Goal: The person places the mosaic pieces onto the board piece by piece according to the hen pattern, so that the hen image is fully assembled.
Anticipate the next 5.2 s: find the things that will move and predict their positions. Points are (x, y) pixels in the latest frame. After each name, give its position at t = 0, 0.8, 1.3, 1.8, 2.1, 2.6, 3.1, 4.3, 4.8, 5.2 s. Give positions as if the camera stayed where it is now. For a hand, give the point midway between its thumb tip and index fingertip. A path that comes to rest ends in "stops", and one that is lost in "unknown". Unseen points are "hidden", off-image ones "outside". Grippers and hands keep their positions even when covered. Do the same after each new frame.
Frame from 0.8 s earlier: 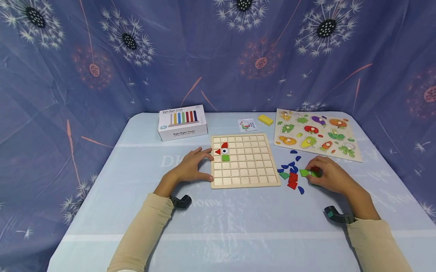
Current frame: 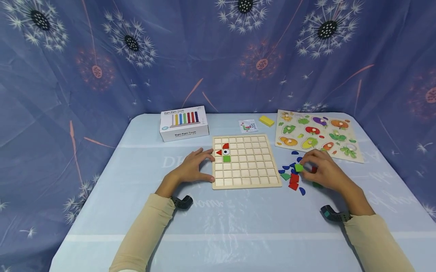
light green square tile: (299, 168) (262, 153) (232, 160) (227, 166) stops
right hand: (304, 172) (265, 155) (234, 162) (229, 168) (229, 168) (229, 168) (229, 168) (281, 167) (320, 179) (321, 179)

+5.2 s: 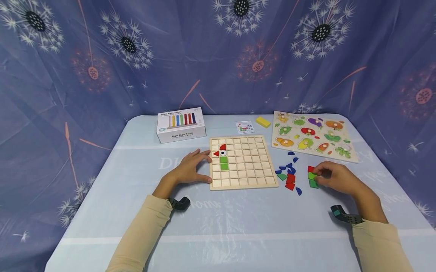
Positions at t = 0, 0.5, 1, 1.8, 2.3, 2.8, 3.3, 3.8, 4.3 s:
dark green quarter-circle tile: (313, 184) (313, 184) (313, 184) (313, 184) (313, 184) (313, 184) (313, 184) (311, 182) (305, 178)

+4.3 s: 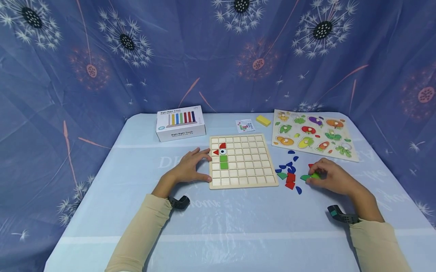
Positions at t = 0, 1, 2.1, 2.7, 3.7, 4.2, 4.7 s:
dark green quarter-circle tile: (305, 178) (303, 175) (250, 157) (225, 173) stops
right hand: (311, 181) (308, 179) (254, 159) (228, 175) (228, 175) (229, 174) (264, 176)

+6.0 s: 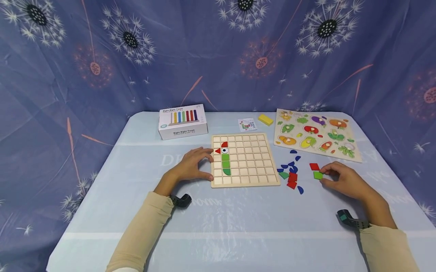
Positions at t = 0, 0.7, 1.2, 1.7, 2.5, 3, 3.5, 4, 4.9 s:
light green square tile: (318, 175) (318, 175) (315, 169) (296, 162) (246, 161) (236, 171) stops
right hand: (324, 180) (325, 178) (320, 173) (301, 165) (250, 164) (239, 174) (238, 174) (239, 174) (270, 172)

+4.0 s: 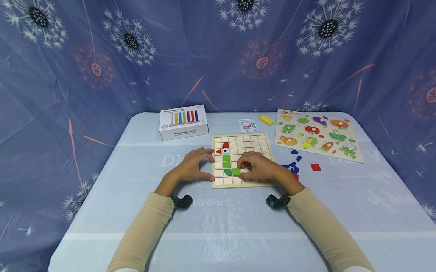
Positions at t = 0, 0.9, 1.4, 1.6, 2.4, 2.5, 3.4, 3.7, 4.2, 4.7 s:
dark green quarter-circle tile: (285, 176) (285, 176) (285, 176) (285, 176) (289, 173) (288, 173) (288, 174) (288, 174) (287, 173) (276, 169)
right hand: (240, 174) (271, 172) (292, 181) (288, 180) (290, 174) (289, 174) (289, 176) (289, 176) (288, 176) (277, 170)

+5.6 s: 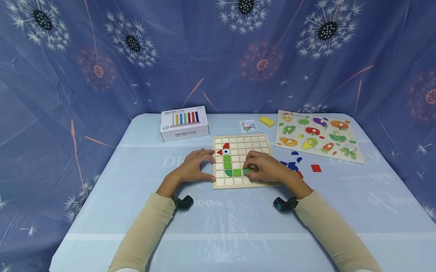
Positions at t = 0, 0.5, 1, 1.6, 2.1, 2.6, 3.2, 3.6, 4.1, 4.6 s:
right hand: (246, 174) (245, 174) (245, 174) (247, 174) (282, 174) (304, 182) (301, 183) (300, 183) (299, 182) (295, 176)

